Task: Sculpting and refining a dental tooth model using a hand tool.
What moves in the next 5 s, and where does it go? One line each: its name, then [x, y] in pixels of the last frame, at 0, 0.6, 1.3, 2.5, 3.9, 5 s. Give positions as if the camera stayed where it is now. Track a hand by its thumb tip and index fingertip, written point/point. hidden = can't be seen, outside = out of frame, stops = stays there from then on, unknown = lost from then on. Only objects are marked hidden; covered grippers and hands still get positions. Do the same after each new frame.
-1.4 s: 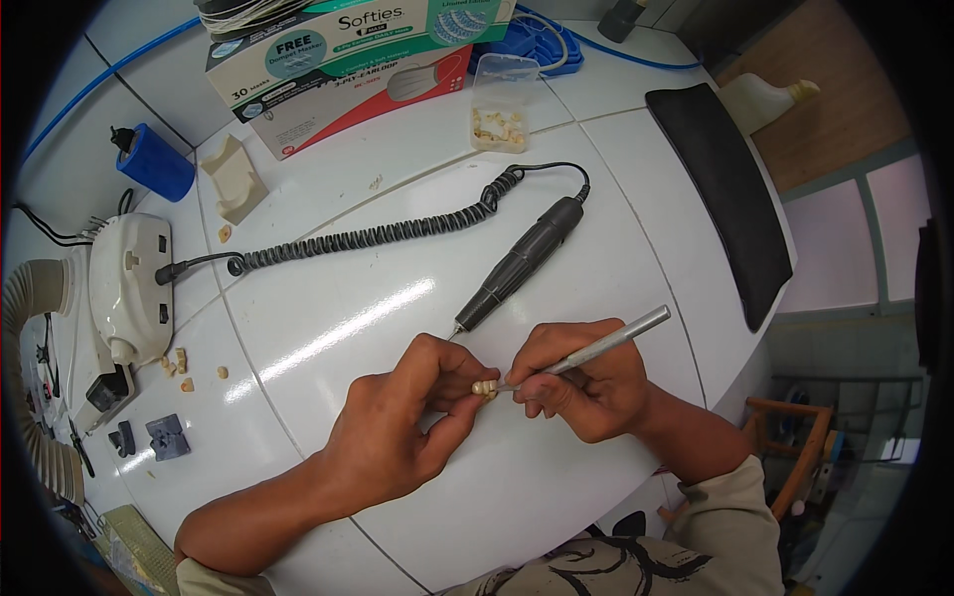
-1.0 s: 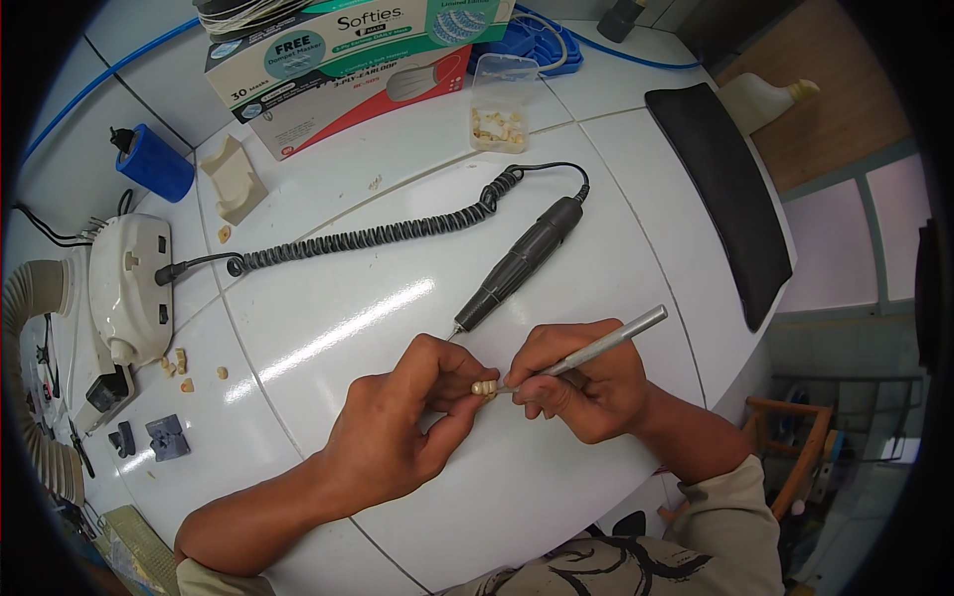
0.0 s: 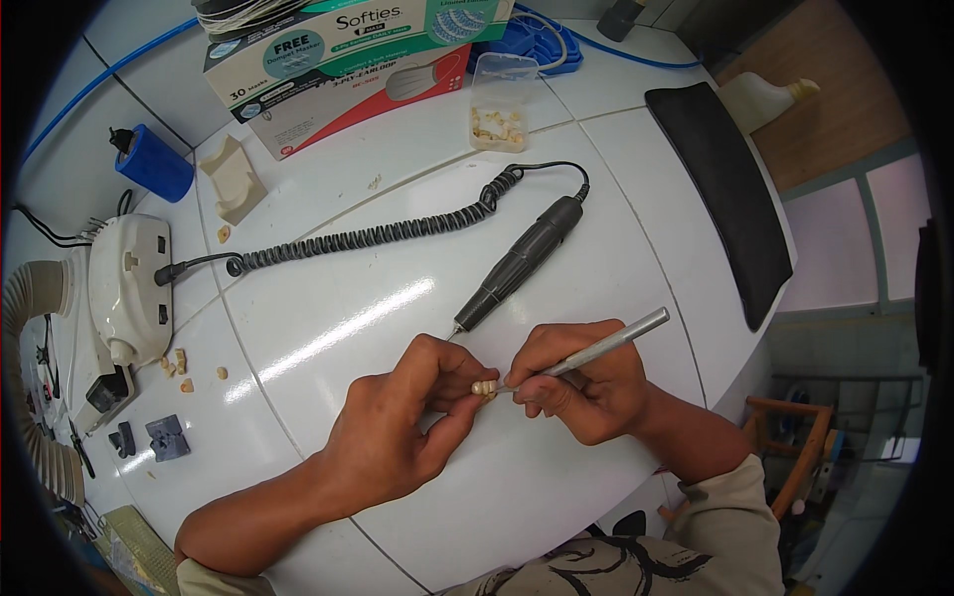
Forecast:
silver craft knife: [587, 353] [612, 296] [640, 413] [595, 468] [580, 491] [575, 492]
small ivory dental tooth model: [484, 387] [483, 385] [492, 377] [500, 414] [499, 422] [502, 429]
left hand: [470, 403]/[460, 368] [470, 398]/[466, 368] [479, 388]/[475, 379] [496, 417]/[507, 399] [491, 435]/[488, 411] [494, 443]/[486, 425]
right hand: [520, 382]/[515, 381] [567, 311]/[549, 322] [608, 393]/[592, 375] [572, 454]/[553, 432] [542, 471]/[542, 451] [537, 469]/[539, 449]

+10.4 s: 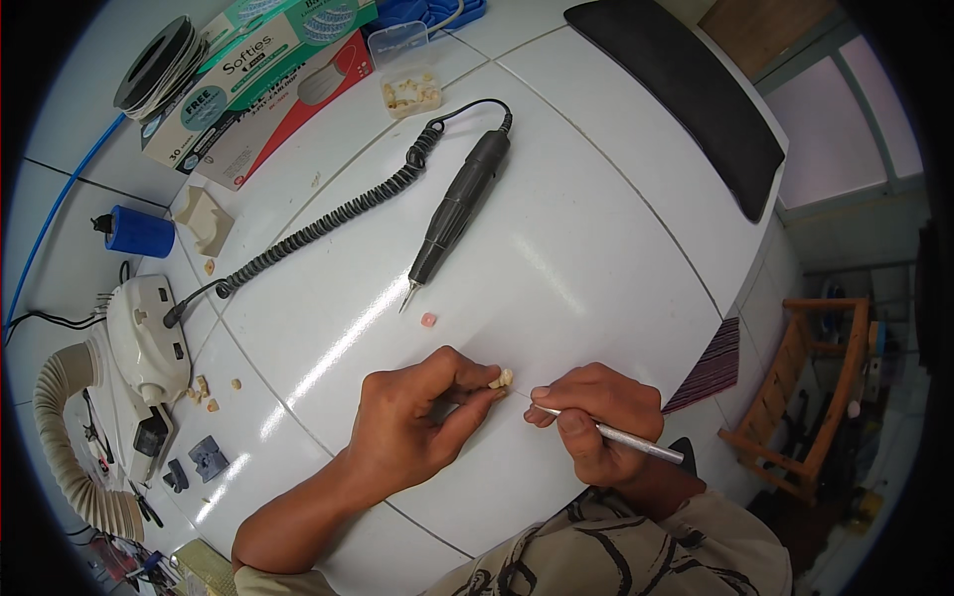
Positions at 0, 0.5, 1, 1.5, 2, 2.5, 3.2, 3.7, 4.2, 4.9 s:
silver craft knife: [601, 428] [585, 435] [582, 432] [584, 431] [587, 431] [603, 417] [592, 402] [566, 407] stops
small ivory dental tooth model: [502, 378] [502, 380] [500, 381] [499, 383] [501, 383] [493, 365] [477, 342] [484, 357] stops
left hand: [485, 394]/[482, 382] [487, 395]/[482, 381] [483, 396]/[483, 385] [482, 396]/[486, 381] [484, 396]/[488, 381] [477, 380]/[476, 366] [471, 350]/[463, 340] [473, 369]/[470, 357] [472, 370]/[472, 359] [466, 373]/[470, 358]

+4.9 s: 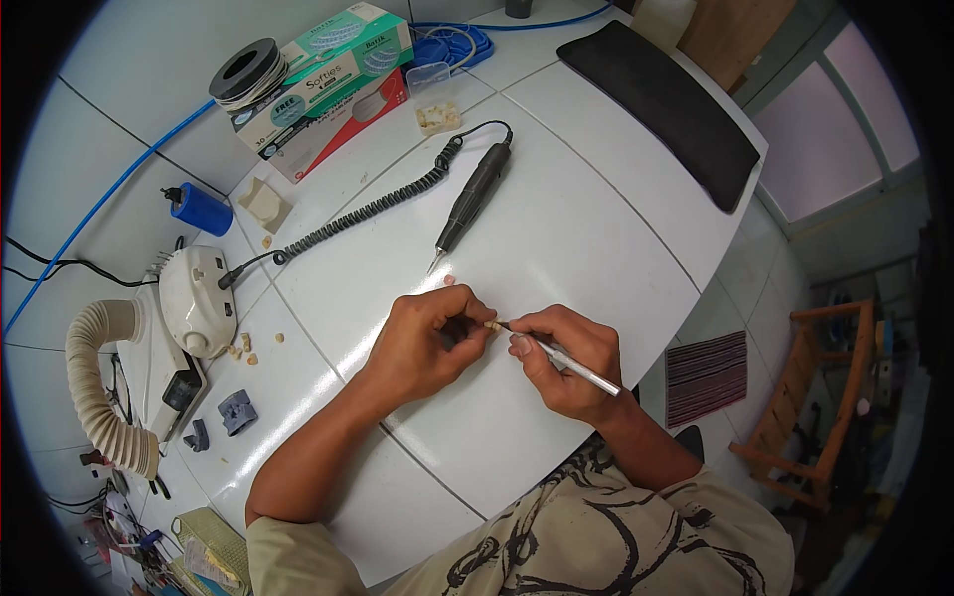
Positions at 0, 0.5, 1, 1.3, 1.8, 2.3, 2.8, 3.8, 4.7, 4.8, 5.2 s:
silver craft knife: [558, 356] [558, 356] [559, 356] [557, 358] [581, 355] [589, 361] [569, 408] [559, 411] stops
small ivory dental tooth model: [493, 325] [493, 326] [493, 326] [491, 326] [492, 320] [478, 363] [494, 376] stops
left hand: [479, 334]/[482, 321] [478, 334]/[483, 321] [476, 333]/[482, 321] [478, 335]/[482, 321] [479, 333]/[480, 322] [471, 378]/[468, 371] [485, 390]/[482, 380] stops
right hand: [520, 340]/[519, 327] [520, 341]/[519, 328] [522, 339]/[519, 327] [521, 342]/[518, 331] [540, 335]/[537, 323] [549, 348]/[542, 336] [526, 398]/[518, 383] [520, 395]/[512, 382] stops

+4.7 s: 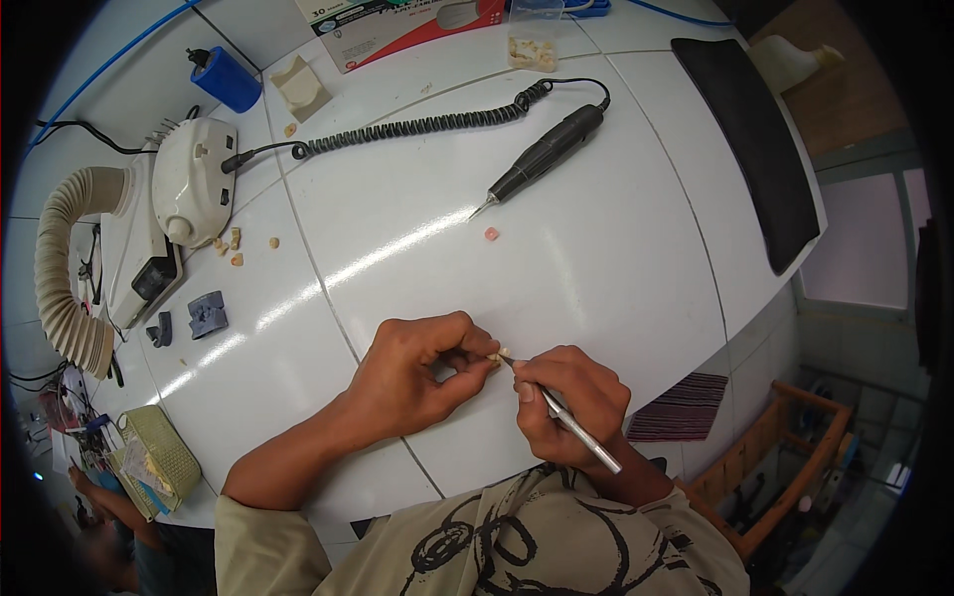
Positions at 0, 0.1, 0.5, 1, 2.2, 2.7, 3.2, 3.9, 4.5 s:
silver craft knife: [563, 416] [565, 422] [563, 418] [563, 417] [557, 383] [556, 383] [558, 380] [567, 384] [568, 379]
left hand: [481, 368]/[486, 353] [482, 369]/[486, 355] [481, 367]/[484, 356] [483, 368]/[485, 355] [487, 360]/[485, 346] [486, 358]/[482, 345] [489, 358]/[487, 345] [482, 368]/[492, 359] [481, 362]/[486, 324]
right hand: [524, 384]/[523, 369] [525, 387]/[521, 371] [525, 382]/[524, 367] [525, 382]/[522, 368] [516, 358]/[516, 331] [513, 358]/[516, 339] [514, 355]/[518, 337] [521, 361]/[521, 347] [518, 360]/[519, 336]

